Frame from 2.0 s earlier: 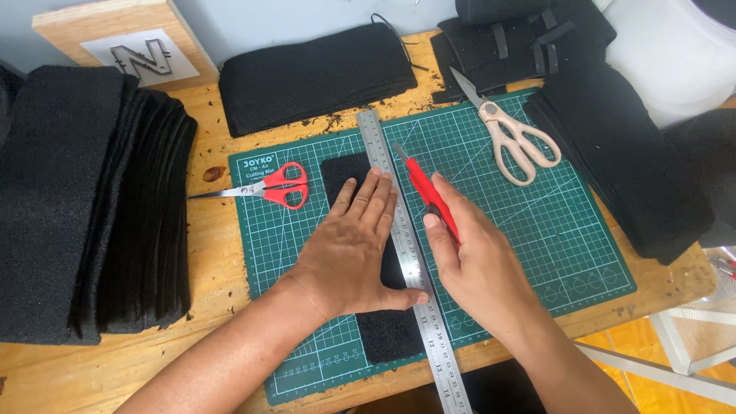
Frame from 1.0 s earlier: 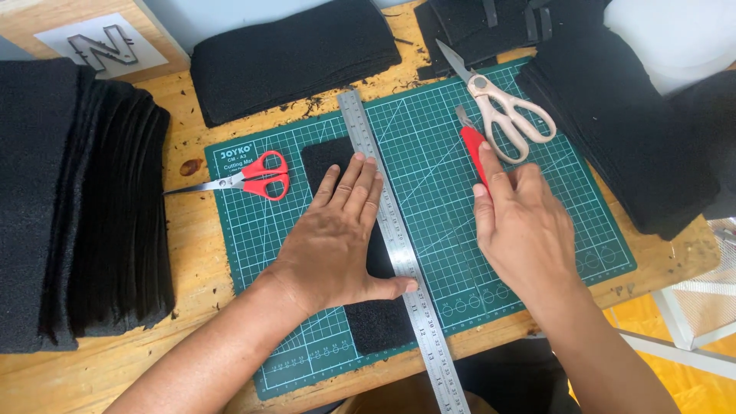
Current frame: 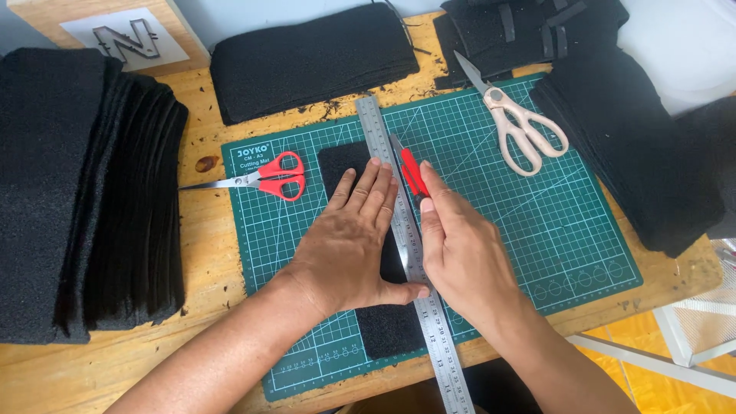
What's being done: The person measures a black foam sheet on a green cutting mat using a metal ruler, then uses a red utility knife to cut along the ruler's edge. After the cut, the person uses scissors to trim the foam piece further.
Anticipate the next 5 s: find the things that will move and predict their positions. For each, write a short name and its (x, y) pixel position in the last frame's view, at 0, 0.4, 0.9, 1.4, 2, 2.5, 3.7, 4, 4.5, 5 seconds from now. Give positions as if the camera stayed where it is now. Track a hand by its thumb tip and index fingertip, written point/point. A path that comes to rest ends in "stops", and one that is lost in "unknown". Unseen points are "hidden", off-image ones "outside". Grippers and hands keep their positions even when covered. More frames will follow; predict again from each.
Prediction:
red utility knife: (416, 184) (414, 185) (412, 185) (410, 189) (416, 210) (429, 245) (456, 332) (458, 340) (467, 366) (476, 388)
right hand: (423, 211)/(423, 163) (416, 211)/(415, 165) (410, 210)/(415, 164) (409, 215)/(413, 168) (418, 247)/(420, 195) (433, 291)/(435, 234) (460, 393)/(464, 327) (464, 404)/(467, 339) outside/(479, 366) outside/(486, 389)

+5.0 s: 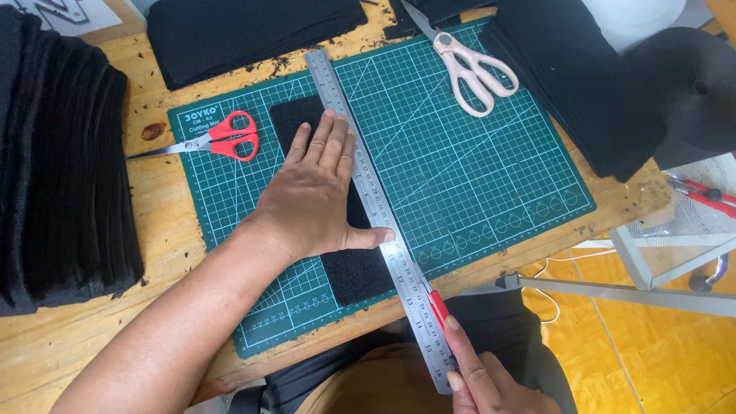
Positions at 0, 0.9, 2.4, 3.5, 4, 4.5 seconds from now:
red utility knife: (446, 324) (446, 261) (361, 133) (429, 274) (495, 167) (504, 171)
metal ruler: (379, 214) (380, 221) (374, 217) (376, 214) (365, 219) (357, 222)
left hand: (391, 243)/(353, 133) (392, 241)/(351, 133) (393, 243)/(352, 134) (393, 242)/(353, 135) (377, 239)/(341, 131) (367, 236)/(332, 133)
right hand: (461, 374)/(455, 323) (443, 301)/(447, 237) (365, 160)/(361, 111) (443, 322)/(432, 255) (492, 203)/(472, 163) (375, 225)/(388, 183)

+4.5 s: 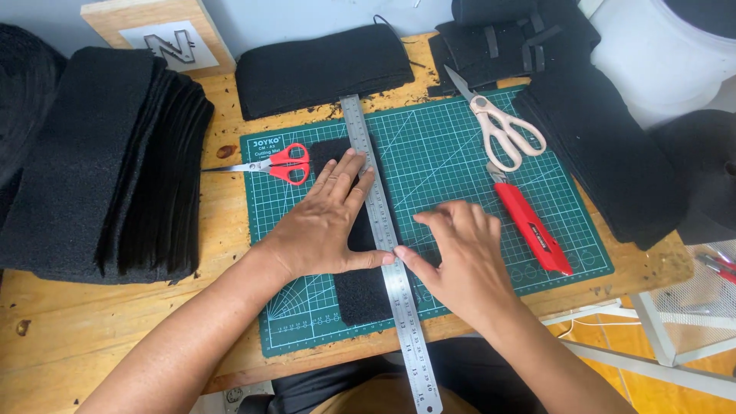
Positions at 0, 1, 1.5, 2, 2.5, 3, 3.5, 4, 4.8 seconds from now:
metal ruler: (388, 248) (380, 238) (377, 239) (383, 248) (379, 242) (383, 233) stops
black foam piece: (358, 230) (358, 230) (358, 230) (358, 230) (382, 205) (497, 66) (390, 127) (378, 149) (374, 160)
left hand: (393, 262)/(375, 169) (385, 263)/(372, 172) (381, 260)/(371, 172) (381, 241)/(365, 178) (376, 228)/(361, 170) (388, 224)/(366, 164) (376, 112)/(370, 90) (374, 128)/(369, 127) (365, 121)/(362, 121)
right hand: (402, 254)/(418, 218) (408, 229)/(404, 205) (417, 230)/(407, 201) (378, 171)/(389, 155) (397, 126)/(400, 122) (573, 7)/(586, 8) (411, 110)/(416, 94) (421, 113)/(412, 97) (484, 99)/(490, 94)

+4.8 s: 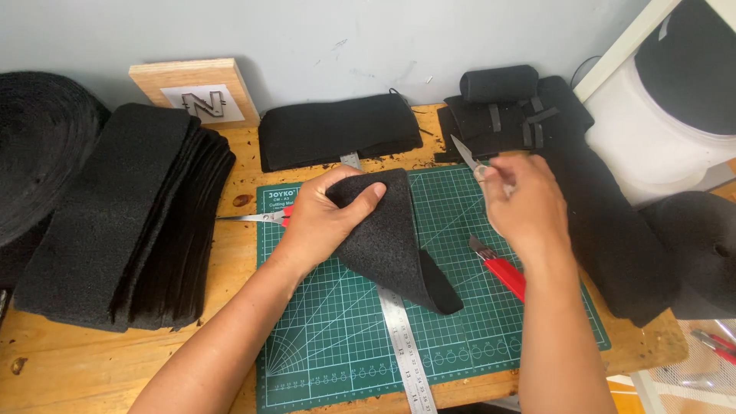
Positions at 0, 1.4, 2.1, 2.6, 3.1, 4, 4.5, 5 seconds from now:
black foam piece: (385, 230) (276, 202) (296, 212) (339, 211) (366, 256) (349, 260) (355, 269) (355, 269)
red-handled scissors: (279, 216) hidden (420, 180) (447, 201) (464, 229) (428, 387) (411, 359) (420, 357)
left hand: (378, 190)/(375, 189) (305, 137)/(295, 147) (306, 126)/(306, 124) (241, 116)/(331, 134) (358, 233)/(361, 218) (337, 234)/(337, 224) (345, 242)/(346, 232) (346, 242)/(347, 231)
right hand: (487, 174)/(492, 169) (300, 216)/(308, 197) (409, 208)/(404, 195) (404, 212)/(405, 224) (438, 244)/(422, 235) (439, 405)/(412, 398) (431, 413)/(394, 369) (423, 406)/(402, 362)

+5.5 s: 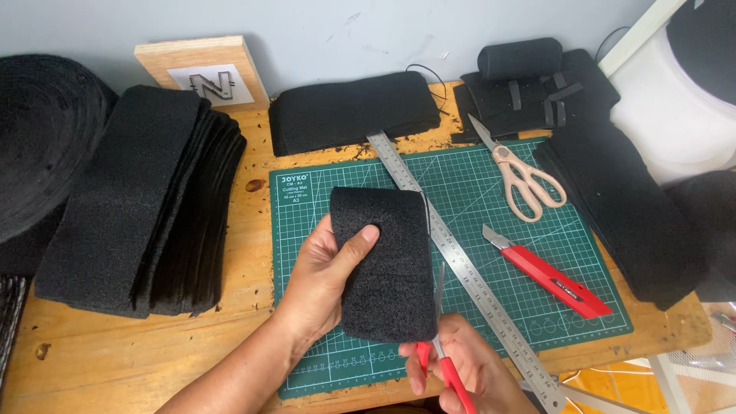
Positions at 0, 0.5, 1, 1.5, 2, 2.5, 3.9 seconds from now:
black foam piece: (385, 259) (394, 268) (401, 265) (379, 263) (379, 258) (380, 262) (400, 270)
red-handled scissors: (437, 339) (445, 318) (449, 304) (465, 323) (479, 389) hidden (454, 341)
left hand: (372, 233)/(372, 221) (384, 245)/(384, 229) (397, 258)/(391, 232) (376, 252)/(379, 230) (378, 257)/(387, 236) (379, 260)/(384, 240) (412, 282)/(415, 263)
right hand: (435, 396)/(424, 344) (435, 367)/(426, 320) (440, 358)/(434, 312) (463, 383)/(454, 333) (483, 392)/(465, 401) unknown

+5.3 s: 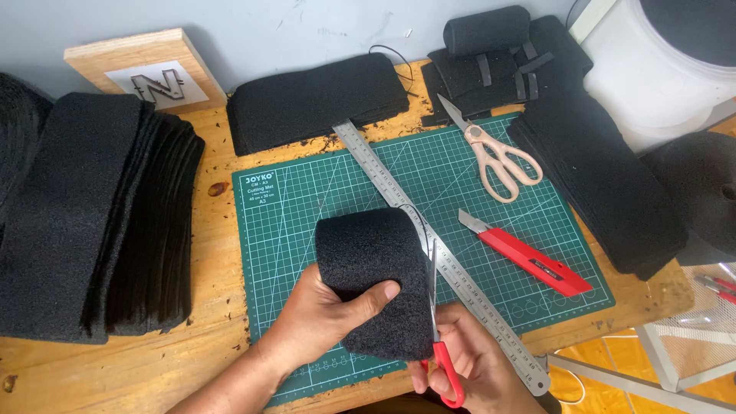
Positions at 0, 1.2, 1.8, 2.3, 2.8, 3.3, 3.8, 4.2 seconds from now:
black foam piece: (379, 274) (382, 277) (371, 268) (342, 266) (335, 284) (338, 294) (350, 315) (353, 322)
red-handled scissors: (436, 328) (442, 314) (467, 320) (418, 336) (467, 330) (548, 330) (413, 325) (414, 308)
left hand: (393, 288)/(397, 273) (392, 292)/(395, 276) (366, 262)/(374, 277) (324, 245)/(356, 219) (309, 214)/(321, 208) (316, 221)/(325, 220) (337, 244)/(346, 256) (349, 258)/(350, 282)
right hand: (425, 379)/(423, 338) (459, 371)/(437, 329) (449, 373)/(442, 320) (439, 355)/(404, 339) (473, 365)/(444, 338) (531, 399)/(518, 335) (414, 383)/(413, 337) (418, 364)/(417, 315)

